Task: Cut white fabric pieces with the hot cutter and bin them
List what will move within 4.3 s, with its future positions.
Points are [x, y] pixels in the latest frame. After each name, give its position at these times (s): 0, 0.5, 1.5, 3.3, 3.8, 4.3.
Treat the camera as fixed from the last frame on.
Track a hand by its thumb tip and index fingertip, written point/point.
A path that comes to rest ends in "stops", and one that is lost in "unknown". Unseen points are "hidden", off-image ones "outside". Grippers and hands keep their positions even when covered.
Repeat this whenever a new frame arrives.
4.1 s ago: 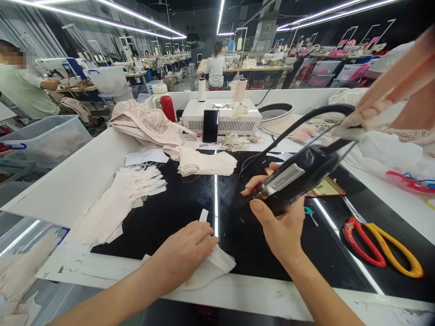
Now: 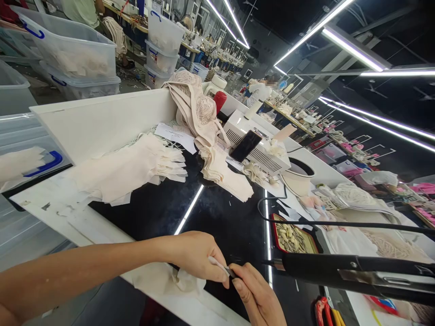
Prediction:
white fabric piece: [180, 281] [180, 281] [179, 282] [198, 245] [199, 236] [200, 203]
left hand: [225, 280]/[229, 287] [222, 279]/[229, 288] [222, 289]/[227, 296] [225, 240]/[215, 237] [226, 225]/[209, 222] [200, 176]/[192, 175]
right hand: [236, 281]/[226, 268] [234, 280]/[224, 268] [233, 290]/[222, 276] unknown

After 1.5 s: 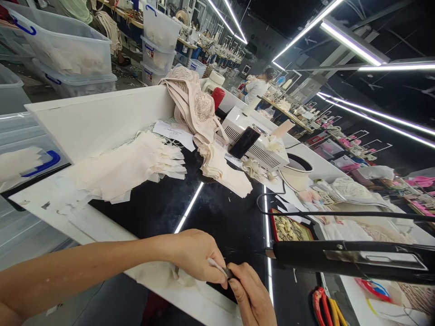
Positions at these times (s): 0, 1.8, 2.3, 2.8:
white fabric piece: [180, 276] [199, 240] [199, 231] [199, 199]
left hand: [223, 282]/[228, 288] [225, 235]/[215, 232] [225, 220]/[208, 217] [199, 172]/[191, 172]

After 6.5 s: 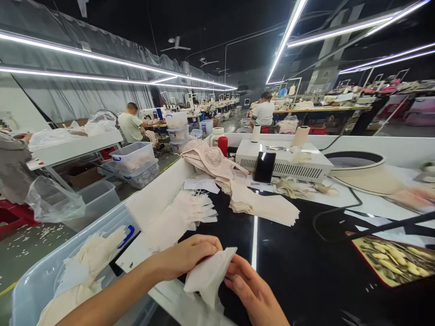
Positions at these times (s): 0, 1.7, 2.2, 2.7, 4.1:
black corded hot cutter: outside outside outside [395, 249] [366, 237]
white fabric piece: [209, 275] [257, 306] [245, 307] [235, 299] [232, 293]
left hand: [219, 254]/[212, 260] [276, 306]/[284, 320] [281, 313]/outside [290, 308]/[293, 325] [286, 302]/[297, 316]

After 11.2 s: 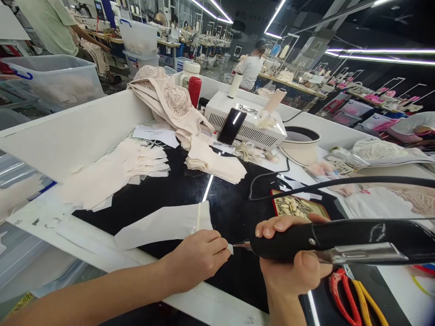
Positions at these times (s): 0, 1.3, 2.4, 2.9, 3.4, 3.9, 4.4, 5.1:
black corded hot cutter: [340, 243] [350, 244] [335, 232] [343, 246] [343, 247] [345, 248] [343, 248] [315, 224]
white fabric piece: [170, 225] [175, 224] [178, 225] [179, 226] [175, 227] [169, 225] [168, 224] [163, 223]
left hand: [225, 252]/[228, 256] [221, 244]/[226, 250] [222, 245]/[229, 245] [223, 245]/[229, 244] [212, 233]/[220, 237] [208, 231]/[213, 236] [209, 233]/[216, 239] [211, 234]/[216, 239]
right hand: [301, 242]/[311, 218] [311, 245]/[318, 217] [292, 231]/[308, 213] [298, 244]/[313, 220] [299, 248]/[311, 220] [299, 249]/[312, 220] [300, 250]/[313, 220] [279, 225]/[290, 202]

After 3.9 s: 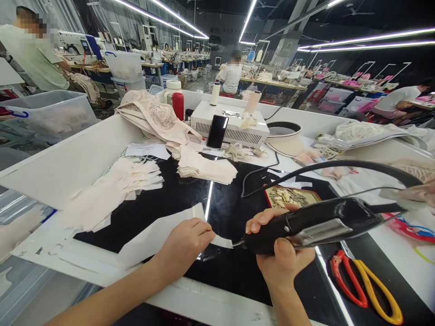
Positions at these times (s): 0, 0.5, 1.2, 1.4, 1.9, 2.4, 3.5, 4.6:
black corded hot cutter: [313, 225] [310, 226] [285, 209] [281, 207] [294, 213] [293, 217] [300, 223] [298, 192]
white fabric piece: [163, 233] [164, 233] [165, 234] [165, 235] [164, 234] [164, 234] [163, 232] [200, 251]
left hand: [207, 235]/[213, 239] [208, 237]/[216, 242] [210, 237]/[216, 241] [211, 238]/[216, 242] [208, 236]/[216, 242] [209, 238]/[215, 243] [208, 236]/[216, 240] [195, 252]/[204, 251]
right hand: [276, 234]/[287, 207] [276, 235]/[287, 206] [256, 215]/[267, 193] [253, 214]/[264, 194] [264, 218]/[278, 198] [264, 224]/[272, 201] [269, 228]/[280, 205] [252, 193]/[275, 189]

